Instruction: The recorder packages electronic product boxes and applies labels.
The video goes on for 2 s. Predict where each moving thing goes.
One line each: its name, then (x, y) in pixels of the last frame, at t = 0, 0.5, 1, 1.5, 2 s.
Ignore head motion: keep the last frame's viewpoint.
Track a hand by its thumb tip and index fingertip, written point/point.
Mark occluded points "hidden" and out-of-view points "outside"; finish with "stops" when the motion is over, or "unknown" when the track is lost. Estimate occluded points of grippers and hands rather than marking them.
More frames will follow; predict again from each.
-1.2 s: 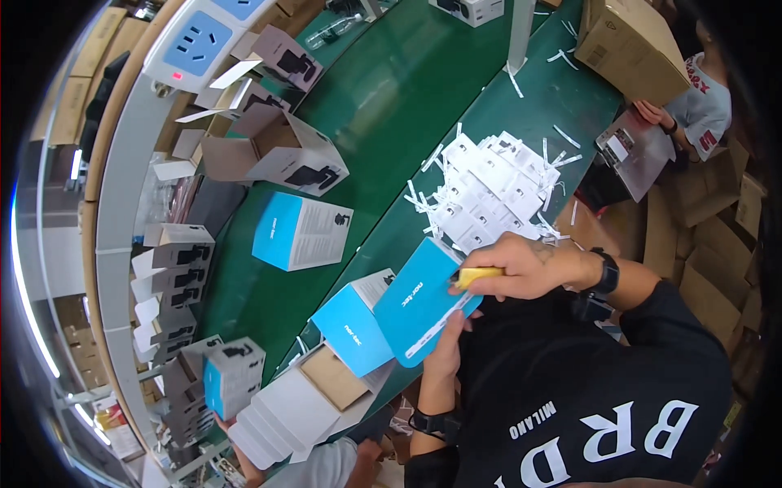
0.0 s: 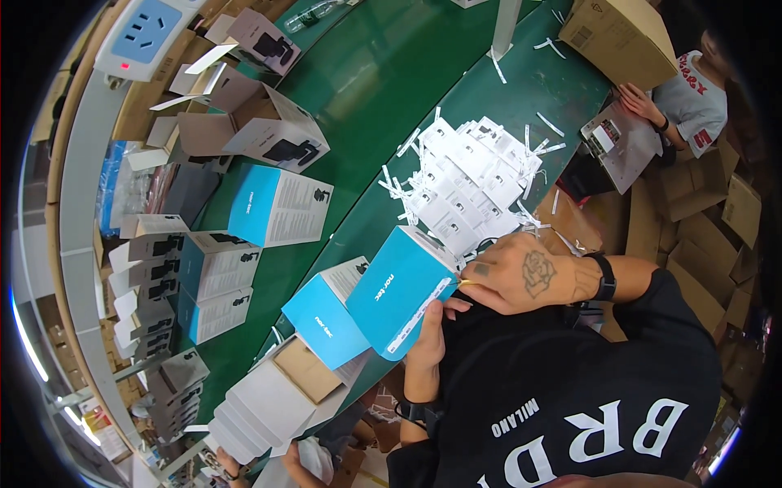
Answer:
yellow utility knife: (466, 283) (459, 282) (455, 333) (471, 162) (453, 177)
left hand: (435, 303)/(437, 280) (443, 293)/(444, 276) (419, 308)/(425, 284) (402, 341)/(375, 314) (403, 332)/(374, 320)
right hand: (473, 291)/(481, 280) (466, 289)/(467, 274) (447, 323)/(449, 311) (469, 170)/(466, 153) (445, 290)/(406, 277)

